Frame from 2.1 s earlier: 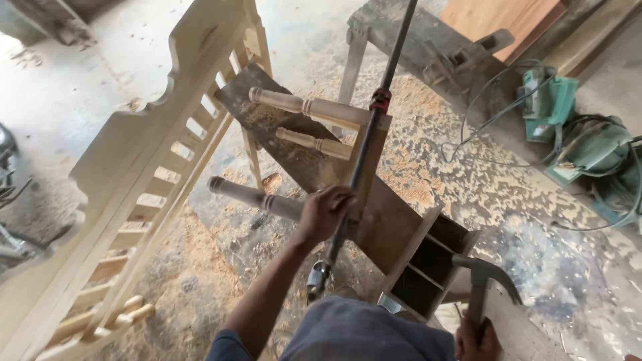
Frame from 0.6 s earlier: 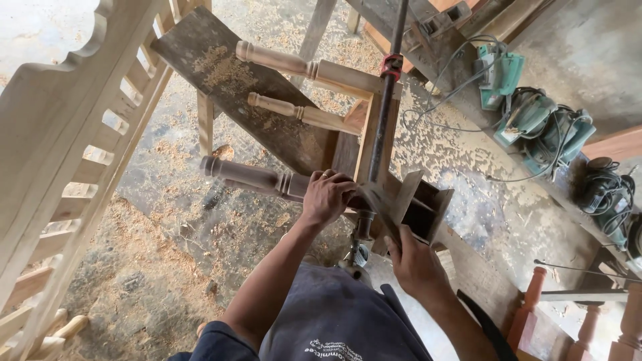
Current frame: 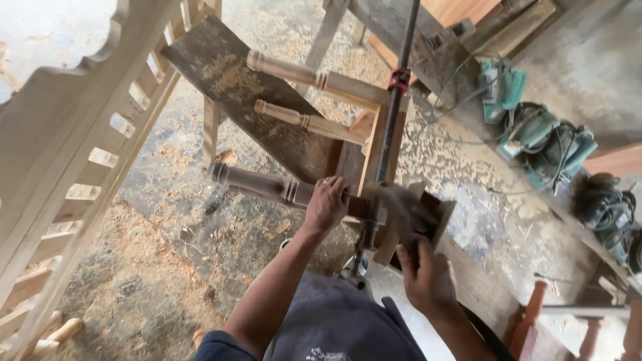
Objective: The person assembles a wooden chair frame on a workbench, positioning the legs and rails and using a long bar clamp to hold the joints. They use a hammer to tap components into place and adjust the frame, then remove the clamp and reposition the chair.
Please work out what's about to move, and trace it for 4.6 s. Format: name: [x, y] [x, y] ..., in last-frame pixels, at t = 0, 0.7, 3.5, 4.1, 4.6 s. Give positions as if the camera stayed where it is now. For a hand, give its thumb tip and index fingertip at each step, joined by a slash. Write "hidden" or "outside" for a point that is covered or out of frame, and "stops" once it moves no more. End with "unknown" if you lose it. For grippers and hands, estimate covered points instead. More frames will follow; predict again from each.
claw hammer: [403, 223] [385, 220] [459, 325] [414, 254] [377, 247]
wooden chair frame with turned legs: [346, 145] [344, 139] [299, 147] [321, 153] [316, 153]
left hand: [346, 190]/[346, 186] [344, 187]/[343, 186] [425, 204]/[424, 206] [362, 214]/[364, 210] [354, 215]/[358, 212]
right hand: [399, 246]/[407, 242] [390, 245]/[400, 243] [455, 343]/[452, 347] [424, 280]/[419, 283] [387, 275]/[389, 274]

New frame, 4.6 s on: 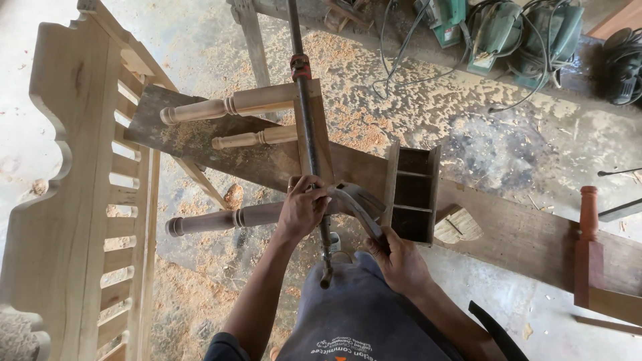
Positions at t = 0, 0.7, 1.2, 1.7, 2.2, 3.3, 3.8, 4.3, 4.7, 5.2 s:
claw hammer: [365, 218] [371, 216] [351, 217] [354, 213] [378, 202] [372, 190] [356, 162] stops
long bar clamp with red jaw: [300, 68] [300, 68] [300, 68] [300, 68] [300, 68] [300, 68] [303, 42] [314, 57] [311, 52] [313, 31]
left hand: [326, 198]/[328, 194] [329, 202]/[331, 196] [303, 181]/[304, 181] [302, 180]/[302, 180] [306, 182]/[304, 182] [298, 151]/[290, 142] [283, 5]/[290, 23] [301, 12]/[309, 29] [292, 20]/[303, 33] [308, 23]/[315, 16]
right hand: [367, 242]/[373, 240] [373, 236]/[380, 235] [371, 238]/[377, 225] [371, 241]/[382, 240] [381, 241]/[389, 240] [374, 210]/[388, 198] [357, 258]/[373, 261] [333, 265]/[333, 278] [346, 261]/[342, 267] [369, 273]/[348, 270]

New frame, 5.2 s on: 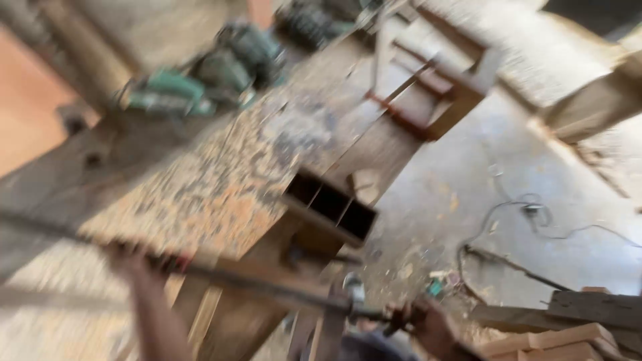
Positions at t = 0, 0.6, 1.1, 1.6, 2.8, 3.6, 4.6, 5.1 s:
claw hammer: [316, 257] [316, 257] [316, 257] [316, 257] [316, 257] [316, 257] [347, 248] [400, 261]
long bar clamp with red jaw: [176, 264] [190, 275] [182, 280] [191, 275] [183, 237] [190, 224] [171, 239] [184, 230]
left hand: [118, 242]/[113, 228] [119, 252]/[145, 245] [119, 247]/[145, 244] [110, 261]/[139, 253] [110, 223]/[135, 221] [164, 221]/[149, 223] [339, 276]/[341, 271] [377, 321]/[367, 317]
right hand: [418, 295]/[411, 316] [422, 339]/[429, 300] [496, 319]/[456, 332] [424, 347]/[422, 333] [434, 263]/[431, 266] [358, 242]/[361, 244] [364, 260]/[368, 253] [403, 269]/[402, 260]

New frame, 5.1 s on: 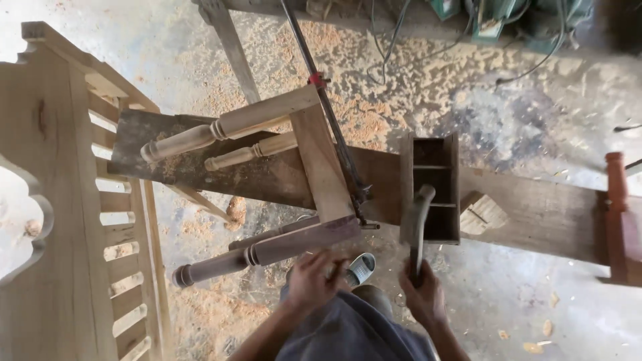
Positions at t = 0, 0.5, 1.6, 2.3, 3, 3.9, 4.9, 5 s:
claw hammer: [417, 231] [349, 249] [345, 301] [334, 242] [312, 105] [361, 114] [297, 126] [295, 117]
wooden chair frame with turned legs: [291, 180] [291, 185] [292, 186] [295, 182] [293, 195] [295, 192] stops
left hand: [347, 264]/[344, 256] [332, 247]/[311, 208] [335, 248]/[313, 209] [333, 251]/[314, 208] [329, 183]/[312, 187] stops
right hand: [405, 268]/[412, 264] [369, 269]/[378, 262] [370, 294]/[373, 281] [358, 259]/[366, 262] [342, 140]/[343, 142] [352, 146]/[358, 151] [323, 151]/[336, 145] [320, 144]/[334, 137]

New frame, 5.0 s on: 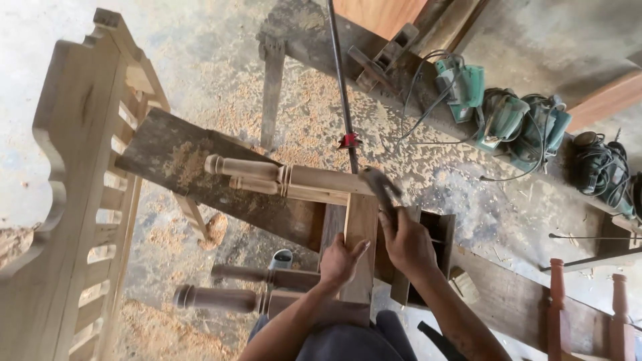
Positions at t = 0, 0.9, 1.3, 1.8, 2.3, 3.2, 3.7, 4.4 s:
claw hammer: [384, 196] outside outside outside outside outside outside [476, 304]
wooden chair frame with turned legs: [331, 239] [326, 238] [292, 233] [292, 233] [292, 233] [292, 233] [292, 233] [322, 244]
left hand: [368, 241]/[347, 237] [371, 236]/[337, 219] [447, 294]/[440, 288] [403, 295]/[398, 294] [431, 297]/[428, 291] [400, 288]/[394, 292] [421, 302]/[420, 292] [364, 176]/[367, 173]
right hand: [382, 213]/[393, 209] outside outside outside outside outside outside [460, 319]/[455, 325]

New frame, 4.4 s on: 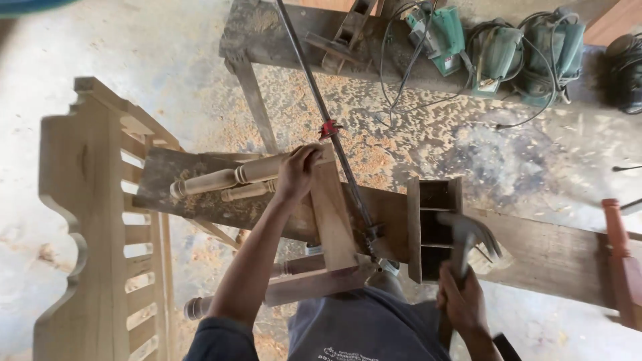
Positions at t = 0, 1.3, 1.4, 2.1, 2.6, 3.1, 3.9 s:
claw hammer: [461, 251] [356, 166] [351, 167] [369, 156] [348, 166] [369, 163] [337, 168]
wooden chair frame with turned legs: [306, 221] [321, 223] stops
small metal nail: hidden [324, 156] [325, 157] [325, 157] [320, 156] [321, 158] [311, 159]
left hand: [316, 149]/[320, 145] [323, 160]/[320, 156] [323, 160]/[321, 156] [323, 161]/[323, 157] [321, 160]/[320, 158] [316, 156]/[317, 156] [306, 162]/[306, 158]
right hand: [445, 268]/[443, 274] [353, 188]/[361, 186] [351, 188]/[361, 185] [362, 181]/[372, 183] [349, 186]/[360, 186] [364, 188]/[373, 190] [337, 191]/[348, 194]

